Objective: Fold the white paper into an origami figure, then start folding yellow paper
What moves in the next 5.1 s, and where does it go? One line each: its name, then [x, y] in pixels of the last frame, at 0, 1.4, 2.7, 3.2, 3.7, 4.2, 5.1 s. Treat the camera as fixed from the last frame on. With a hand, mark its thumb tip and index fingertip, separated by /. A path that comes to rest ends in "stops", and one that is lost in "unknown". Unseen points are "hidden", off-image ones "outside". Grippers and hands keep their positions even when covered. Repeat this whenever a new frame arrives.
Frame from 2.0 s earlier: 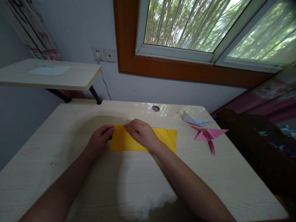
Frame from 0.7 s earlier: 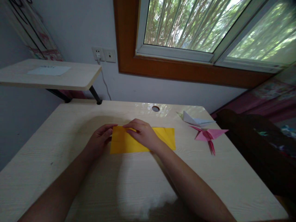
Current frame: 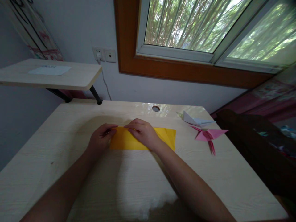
folded yellow paper: [142, 142] [137, 135] [141, 136] [141, 135] [142, 134] [143, 135] [144, 137]
left hand: [116, 130]/[118, 127] [109, 127]/[112, 126] [111, 131]/[119, 127] [111, 133]/[119, 128] [110, 133]/[117, 128] [112, 133]/[118, 128] [114, 133]/[120, 129]
right hand: [129, 129]/[124, 128] [162, 129]/[165, 128] [169, 124]/[173, 125] [172, 124]/[173, 123] [174, 124]/[178, 119] [177, 124]/[181, 122] [175, 124]/[179, 123]

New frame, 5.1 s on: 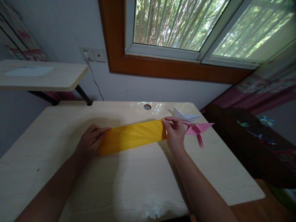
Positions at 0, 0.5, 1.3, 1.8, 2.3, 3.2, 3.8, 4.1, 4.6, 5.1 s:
folded yellow paper: [134, 136] [133, 135] [135, 140] [135, 139] [134, 140] [136, 140] [136, 143] [135, 144] [132, 146] [128, 156]
left hand: [104, 134]/[111, 129] [103, 134]/[110, 130] [107, 139]/[116, 134] [108, 140]/[116, 134] [112, 139]/[115, 133] [131, 134]/[130, 135] [133, 138]/[140, 130] [132, 138]/[140, 130] [130, 139]/[139, 130] [138, 139]/[145, 129]
right hand: [164, 121]/[167, 120] [165, 121]/[169, 119] [161, 121]/[165, 120] [162, 121]/[166, 120] [161, 121]/[164, 119] [161, 121]/[163, 120] [161, 121]/[163, 121] [160, 122]/[162, 121] [159, 122]/[163, 119] [152, 124]/[155, 121]

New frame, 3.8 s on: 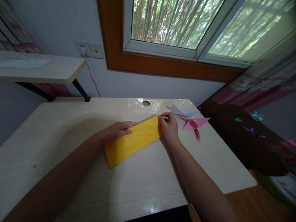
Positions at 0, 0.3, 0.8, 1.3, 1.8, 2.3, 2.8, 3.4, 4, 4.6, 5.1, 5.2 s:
folded yellow paper: [136, 138] [135, 139] [132, 141] [127, 150] [127, 151] [127, 150] [130, 144] [129, 154] [130, 163] [139, 166] stops
left hand: [132, 132]/[139, 125] [131, 132]/[139, 125] [130, 134]/[138, 125] [137, 134]/[144, 124] [135, 133]/[142, 121] [135, 133]/[141, 128] [134, 128]/[138, 120] [135, 130]/[138, 118] [133, 124]/[134, 121] stops
right hand: [159, 116]/[161, 116] [159, 117]/[160, 117] [158, 117]/[162, 114] [151, 119]/[154, 116] [150, 121]/[153, 116] [151, 120]/[152, 117] [153, 117]/[153, 114] [147, 121]/[145, 122] [141, 125]/[140, 126] [142, 126]/[140, 127] [143, 125]/[142, 126] [143, 125]/[142, 125]

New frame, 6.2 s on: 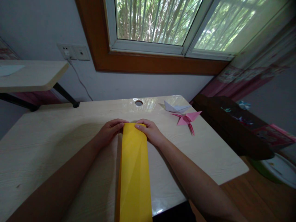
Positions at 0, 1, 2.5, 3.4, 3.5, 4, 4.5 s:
folded yellow paper: [135, 168] [134, 169] [127, 168] [127, 170] [128, 170] [129, 167] [132, 166]
left hand: [125, 124]/[127, 123] [128, 128]/[130, 121] [128, 127]/[129, 123] [127, 129]/[129, 126] [127, 129]/[129, 126] [127, 127]/[127, 122] [125, 125]/[124, 118]
right hand: [136, 126]/[136, 126] [132, 127]/[131, 127] [132, 126]/[135, 128] [130, 127]/[132, 127] [130, 127]/[133, 127] [133, 128]/[135, 125] [136, 128]/[138, 123]

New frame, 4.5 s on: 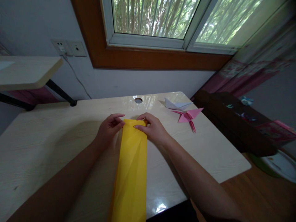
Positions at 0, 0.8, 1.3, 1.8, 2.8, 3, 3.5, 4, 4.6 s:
folded yellow paper: [132, 165] [134, 167] [135, 168] [138, 169] [136, 169] [136, 169] [136, 170] [134, 169] [132, 168]
left hand: [125, 124]/[124, 116] [127, 125]/[127, 121] [128, 127]/[128, 122] stops
right hand: [135, 126]/[138, 121] [135, 125]/[133, 123] [134, 125]/[133, 125] [133, 124]/[135, 125] [134, 124]/[134, 120] [134, 124]/[135, 120] [133, 125]/[133, 121] [133, 124]/[133, 123] [133, 126]/[132, 124]

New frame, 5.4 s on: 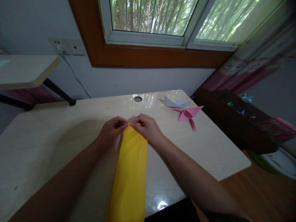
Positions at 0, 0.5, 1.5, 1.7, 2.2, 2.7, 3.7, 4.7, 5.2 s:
folded yellow paper: [131, 168] [131, 168] [132, 165] [133, 164] [133, 165] [135, 163] [136, 161] [137, 159] [140, 157]
right hand: [132, 124]/[133, 125] [132, 124]/[133, 125] [134, 122]/[136, 115] [136, 121]/[138, 114] [133, 122]/[135, 116] [136, 120]/[138, 114] [137, 118]/[139, 114] [133, 123]/[136, 117] [133, 124]/[135, 117]

